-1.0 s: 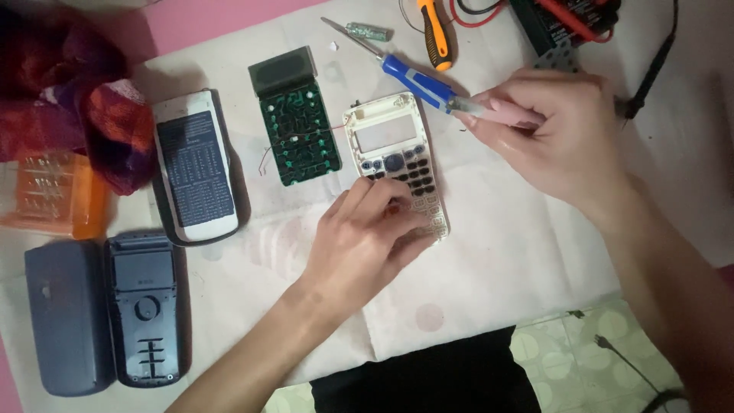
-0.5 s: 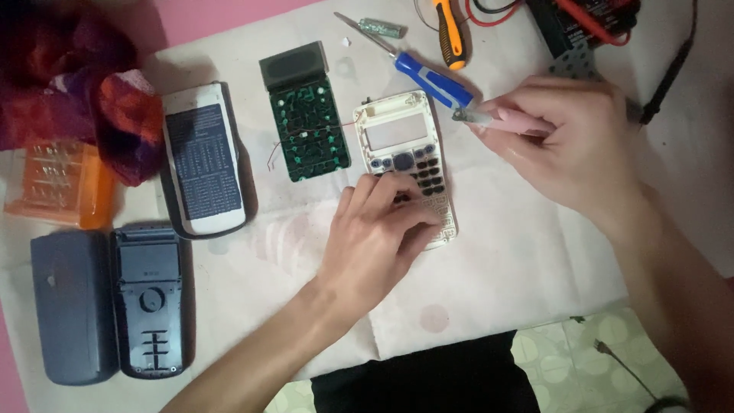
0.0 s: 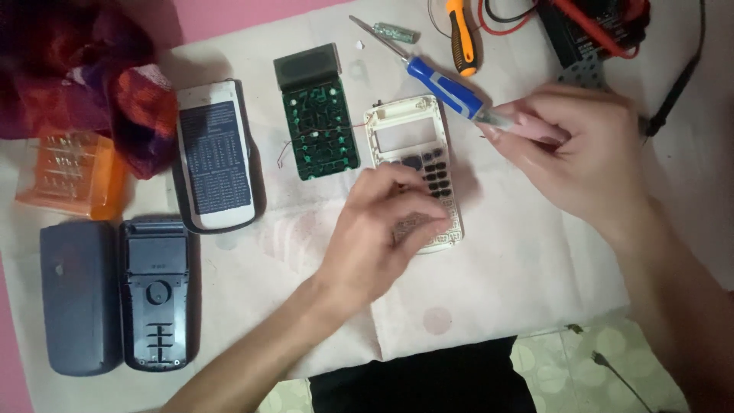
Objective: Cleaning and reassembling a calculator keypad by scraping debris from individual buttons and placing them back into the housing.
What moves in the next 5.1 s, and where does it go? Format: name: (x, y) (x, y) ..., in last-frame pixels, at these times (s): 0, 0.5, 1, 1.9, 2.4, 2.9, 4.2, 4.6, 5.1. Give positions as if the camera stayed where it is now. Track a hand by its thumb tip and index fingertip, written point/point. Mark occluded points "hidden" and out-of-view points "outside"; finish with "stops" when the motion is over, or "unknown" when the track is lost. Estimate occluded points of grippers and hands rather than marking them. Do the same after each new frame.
pink-handled metal scraper: (528, 127) (452, 166) (439, 104) (409, 158) (406, 170) (402, 191) (389, 193) (389, 209) (380, 216)
small white calculator button: hidden (356, 156) (332, 138) (340, 141) (345, 142) (347, 147) (341, 154) (339, 149) (326, 149)
left hand: (446, 226)/(444, 215) (344, 155)/(354, 164) (316, 138)/(343, 121) (330, 150)/(340, 122) (335, 155)/(335, 113) (348, 169)/(330, 124) (339, 165)/(328, 139) (333, 163)/(318, 123) (317, 156)/(303, 120)
right hand: (491, 127)/(571, 152) (413, 146)/(389, 118) (435, 127)/(433, 121) (408, 156)/(399, 170) (405, 170)/(396, 185) (400, 186)/(394, 203) (390, 197)/(395, 214) (378, 203)/(379, 224) (374, 216)/(375, 230)

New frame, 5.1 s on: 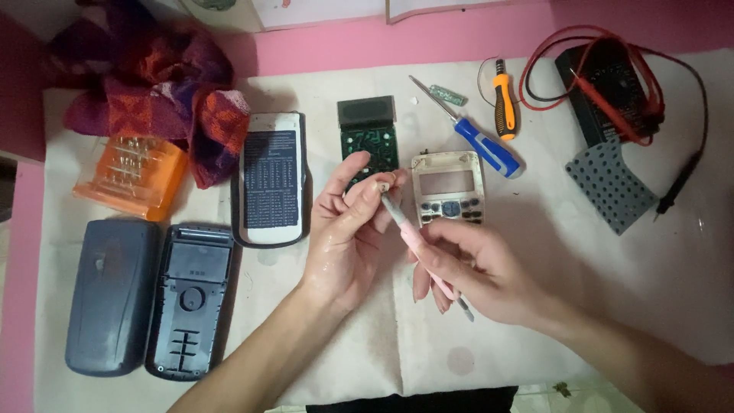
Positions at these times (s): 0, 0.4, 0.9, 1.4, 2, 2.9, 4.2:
pink-handled metal scraper: (423, 252) (483, 177) (488, 257) (481, 252) (519, 290) (520, 302) (532, 293)
small white calculator button: (383, 186) (406, 199) (436, 217) (439, 218) hidden hidden hidden
left hand: (376, 191)/(365, 158) (397, 199)/(378, 158) (433, 228)/(420, 201) (430, 224)/(420, 203) (452, 251)/(453, 236) (461, 274)/(461, 259) (463, 254)/(455, 252)
right hand: (421, 252)/(415, 265) (479, 198)/(474, 181) (451, 215)/(450, 215) (440, 222)/(444, 209) (479, 276)/(478, 262) (478, 278)/(469, 272) (489, 267)/(489, 262)

